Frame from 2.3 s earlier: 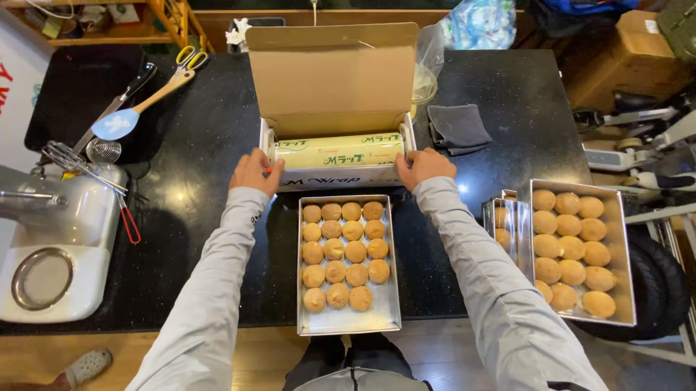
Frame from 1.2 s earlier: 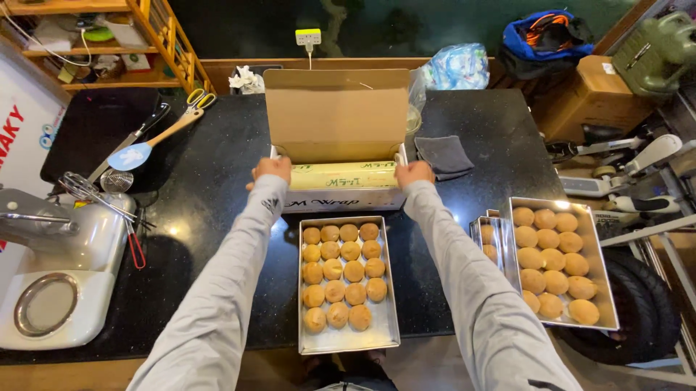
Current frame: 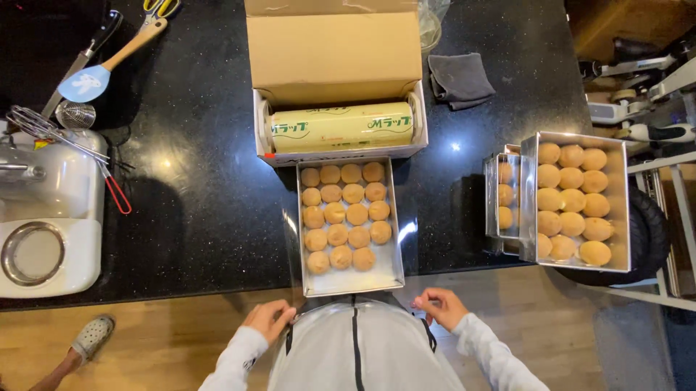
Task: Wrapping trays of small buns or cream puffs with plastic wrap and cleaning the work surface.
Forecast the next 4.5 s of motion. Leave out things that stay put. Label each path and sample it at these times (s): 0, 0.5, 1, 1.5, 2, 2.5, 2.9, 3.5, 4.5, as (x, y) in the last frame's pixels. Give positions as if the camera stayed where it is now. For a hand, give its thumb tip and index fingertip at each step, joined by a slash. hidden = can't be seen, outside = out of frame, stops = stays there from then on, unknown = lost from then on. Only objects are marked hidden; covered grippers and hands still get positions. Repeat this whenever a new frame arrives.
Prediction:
roll of plastic wrap: (340, 127) (331, 138) stops
metal tray of nineteen cream puffs: (349, 226) (349, 226) (349, 226) (349, 226) (349, 226) (349, 226) (349, 226) (339, 257) (339, 246)
left hand: (292, 310)/(287, 315) (294, 275)/(296, 283) (271, 181)/(274, 179) (276, 171)/(278, 174) (290, 159)/(293, 167) (285, 159)/(283, 168) (270, 161)/(278, 174) (278, 202)/(275, 203) (278, 208)/(277, 214)
right hand: (417, 301)/(421, 309) (400, 272)/(399, 279) (299, 189)/(301, 180) (320, 158)/(321, 156) (386, 158)/(385, 160) (385, 155)/(392, 157) (389, 153)/(391, 168) (372, 188)/(376, 195) (382, 186)/(380, 192)

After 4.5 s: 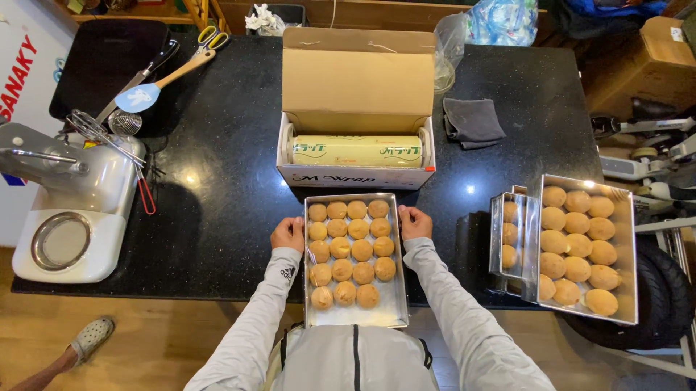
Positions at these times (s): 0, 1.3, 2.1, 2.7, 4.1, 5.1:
metal tray of nineteen cream puffs: (353, 260) (355, 246) (354, 242) (354, 243) (343, 245) (629, 273)
left hand: (300, 217)/(299, 222) (304, 238)/(301, 241) (300, 293)/(306, 304) (301, 299)/(297, 303) (296, 251)/(296, 252) (621, 202)/(610, 195)
right hand: (401, 206)/(398, 212) (404, 234)/(407, 232) (408, 288)/(400, 296) (410, 292)/(406, 298) (396, 238)/(396, 245) (621, 319)/(607, 328)

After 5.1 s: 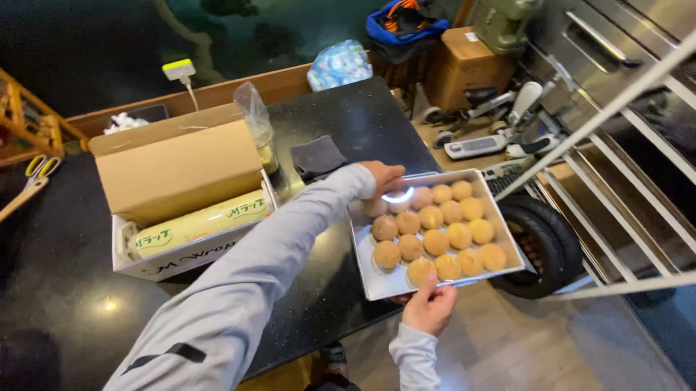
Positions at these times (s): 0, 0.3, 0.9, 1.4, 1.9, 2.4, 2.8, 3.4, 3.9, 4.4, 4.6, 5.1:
white cardboard plastic wrap box: (194, 213) (194, 213) (210, 200) (207, 210) stops
roll of plastic wrap: (200, 225) (200, 225) (200, 225) (200, 225) (200, 225) (200, 225) (200, 225) (200, 225) (199, 218) (151, 220) (186, 219) (205, 222)
glass holding a piping bag of cream: (263, 147) (263, 147) (281, 125) (214, 120) (210, 280) (231, 274) (228, 272) (218, 273) stops
left hand: (401, 182)/(396, 179) (301, 175)/(302, 170) (135, 256)/(117, 250) (131, 221)/(114, 201) (193, 309)/(208, 287) (247, 296)/(233, 291) (251, 298)/(236, 276) (179, 262)/(168, 259) (144, 240)/(145, 243) (93, 297)/(98, 311) (155, 331)/(159, 340) (180, 275)/(193, 275)
right hand: (433, 276)/(432, 287) (371, 291)/(367, 301) (288, 121)/(298, 129) (252, 120)/(262, 129) (238, 267)/(245, 271) (248, 262)/(252, 267) (244, 260)/(251, 268) (237, 238)/(251, 234) (263, 198)/(269, 200) (256, 232)/(259, 246) (282, 271)/(284, 283) (267, 240)/(258, 249)

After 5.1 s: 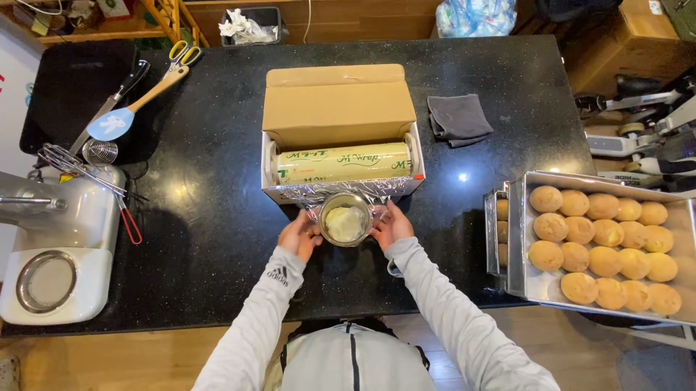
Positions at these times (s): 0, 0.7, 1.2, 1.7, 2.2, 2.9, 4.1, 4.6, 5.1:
glass holding a piping bag of cream: (346, 220) (346, 220) (346, 220) (353, 224) (351, 225) (337, 232) (362, 258) stops
left hand: (302, 212)/(313, 215) (414, 184)/(414, 181) (258, 195)/(259, 189) (373, 248)/(361, 202) (375, 250)/(357, 202) (306, 202)/(313, 213) (326, 207)/(325, 221) (344, 231)/(337, 243) (336, 234)/(335, 249)
right hand: (391, 202)/(378, 208) (400, 189)/(398, 184) (398, 182)/(389, 187) (388, 185)/(382, 200) (353, 196)/(355, 200) (325, 264)/(358, 206) (356, 283)/(373, 227) stops

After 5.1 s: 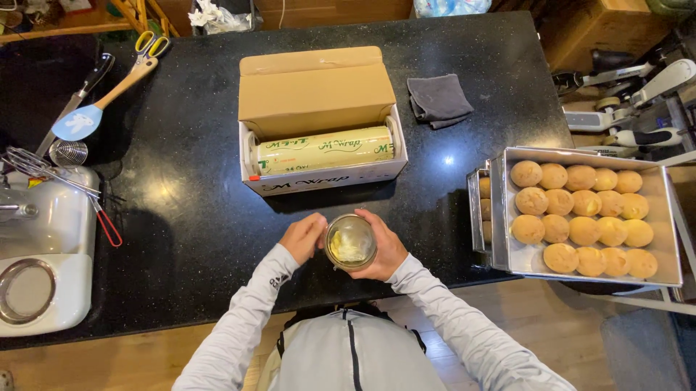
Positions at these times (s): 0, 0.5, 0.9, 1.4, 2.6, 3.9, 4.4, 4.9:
white cardboard plastic wrap box: (322, 139) (322, 139) (322, 139) (322, 139) (328, 145) (178, 130) (169, 136) (141, 146)
glass holding a piping bag of cream: (350, 241) (350, 241) (353, 241) (363, 227) (456, 198) stops
dark grey cloth: (438, 100) (438, 100) (438, 100) (438, 100) (438, 100) (438, 100) (443, 87) (392, 140)
left hand: (321, 218)/(321, 233) (320, 219)/(320, 225) (330, 218)/(330, 226) (348, 217)/(345, 194) (201, 100)/(236, 102) (159, 179)/(168, 183) (148, 181)/(139, 177) (85, 186)/(88, 175)
right hand: (347, 268)/(358, 210) (348, 267)/(358, 210) (349, 269)/(359, 210) (349, 247)/(372, 196) (395, 225)/(404, 218) (420, 253)/(420, 249) (411, 92)/(430, 82) (373, 147)/(390, 126)

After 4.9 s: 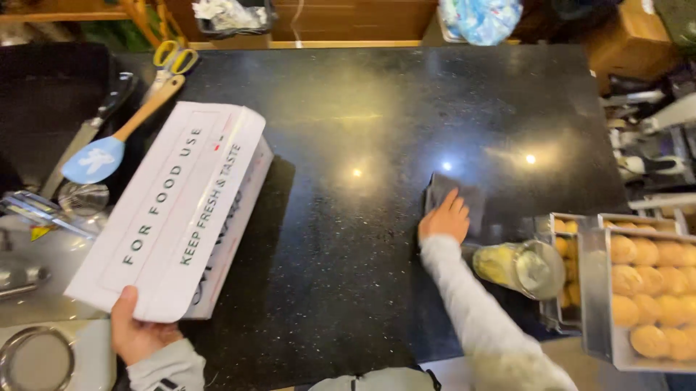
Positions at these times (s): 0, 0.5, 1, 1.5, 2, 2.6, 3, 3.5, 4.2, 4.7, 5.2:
white cardboard plastic wrap box: (176, 212) (170, 196) (168, 183) (180, 259) (120, 346) (272, 263) (282, 231) (296, 139) (243, 282) hidden hidden
dark grey cloth: (454, 204) (380, 221) (286, 252) (351, 152) (287, 230) (356, 251) (340, 252) (329, 246) (333, 243) (291, 226) (474, 201)
left hand: (129, 291)/(125, 266) (134, 267)/(129, 249) (135, 255)/(135, 244) (141, 358)/(132, 331) outside (256, 357)/(242, 335) (275, 318)/(262, 303) (290, 211)/(280, 205) (236, 380)/(223, 360) unknown
right hand: (432, 210)/(453, 189) (372, 241)/(369, 217) (287, 281)/(271, 251) (336, 161)/(344, 146) (308, 249)/(293, 210) (352, 250)/(353, 222) (342, 265)/(330, 245) (341, 265)/(329, 237) (328, 267)/(328, 239) (281, 254)/(269, 230) (449, 209)/(469, 192)

